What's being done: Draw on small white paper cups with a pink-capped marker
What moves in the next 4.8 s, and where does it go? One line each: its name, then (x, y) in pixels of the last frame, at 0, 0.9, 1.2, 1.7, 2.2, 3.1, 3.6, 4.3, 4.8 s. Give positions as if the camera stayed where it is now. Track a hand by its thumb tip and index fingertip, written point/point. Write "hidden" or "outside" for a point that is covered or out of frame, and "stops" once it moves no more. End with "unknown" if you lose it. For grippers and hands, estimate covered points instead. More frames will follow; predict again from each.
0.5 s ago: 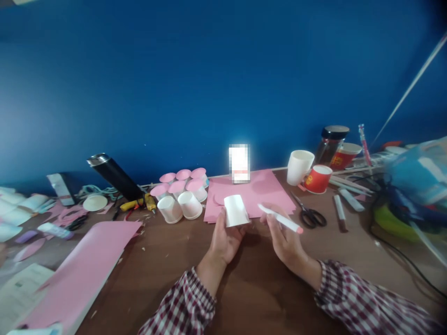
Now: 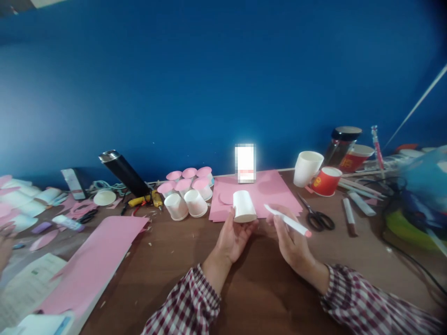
small white paper cup: (244, 206) (248, 207) (250, 210) (253, 211) (254, 212) (250, 210) (248, 208) stops
left hand: (235, 207)/(245, 206) (239, 210)/(249, 207) (242, 211)/(251, 208) (245, 213)/(252, 210) (245, 213)/(254, 212) (242, 211)/(250, 209) (239, 210)/(250, 207) stops
right hand: (277, 217)/(269, 208) (277, 219)/(269, 218) (275, 220)/(272, 222) (273, 224)/(269, 228) (272, 224)/(269, 228) (272, 222)/(269, 227) (274, 219)/(272, 223) (278, 214)/(275, 218) (278, 216)/(274, 219)

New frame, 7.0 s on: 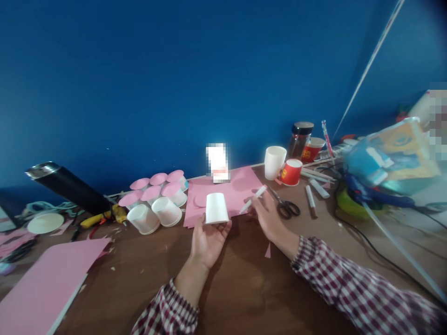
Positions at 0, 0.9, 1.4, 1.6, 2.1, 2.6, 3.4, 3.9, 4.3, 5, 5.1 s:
white marker with pink cap: (253, 199) (251, 204) (251, 204) (251, 205) (251, 204) (254, 204) (255, 203) (257, 206) stops

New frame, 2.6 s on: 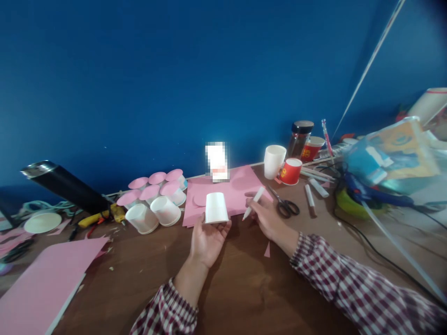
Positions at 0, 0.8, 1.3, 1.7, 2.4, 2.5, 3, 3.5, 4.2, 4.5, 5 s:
right hand: (246, 199)/(246, 195) (249, 195)/(249, 202) (250, 195)/(247, 194) (249, 194)/(250, 202) (248, 195)/(248, 202) (248, 195)/(248, 202) (259, 190)/(252, 200) (255, 191)/(250, 201) (247, 196)/(248, 206) stops

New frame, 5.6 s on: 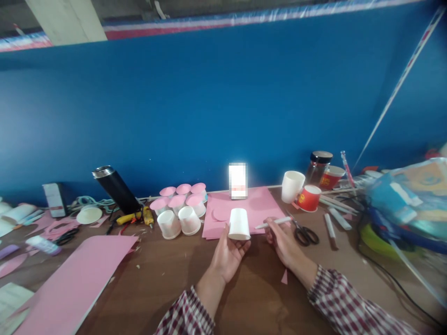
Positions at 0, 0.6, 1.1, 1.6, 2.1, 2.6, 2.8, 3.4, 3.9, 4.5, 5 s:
white marker with pink cap: (274, 222) (273, 223) (272, 224) (272, 224) (272, 224) (272, 223) (274, 223) (282, 232) (280, 233) stops
left hand: (229, 224)/(238, 225) (230, 224)/(238, 225) (230, 224)/(239, 224) (229, 224)/(239, 223) (229, 224)/(238, 223) (230, 224)/(239, 224) (231, 225)/(240, 224) (236, 227)/(243, 224) (241, 230)/(248, 227) stops
right hand: (265, 217)/(266, 227) (265, 218)/(266, 228) (265, 218)/(265, 228) (264, 218)/(265, 227) (264, 219)/(266, 229) (263, 219)/(266, 228) (266, 219)/(266, 228) (267, 228)/(265, 224) (266, 230)/(264, 231) stops

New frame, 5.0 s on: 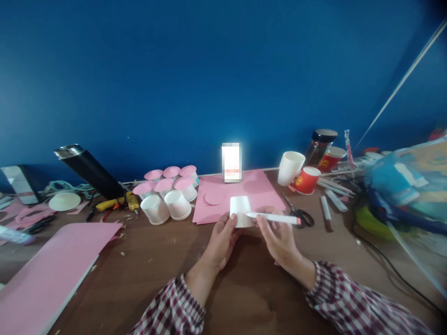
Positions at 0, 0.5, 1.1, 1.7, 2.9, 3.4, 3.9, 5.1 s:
left hand: (235, 214)/(242, 211) (233, 214)/(240, 211) (230, 212)/(239, 209) (226, 211)/(237, 208) (228, 211)/(239, 208) (231, 213)/(240, 209) (231, 213)/(238, 210) (235, 214)/(241, 211)

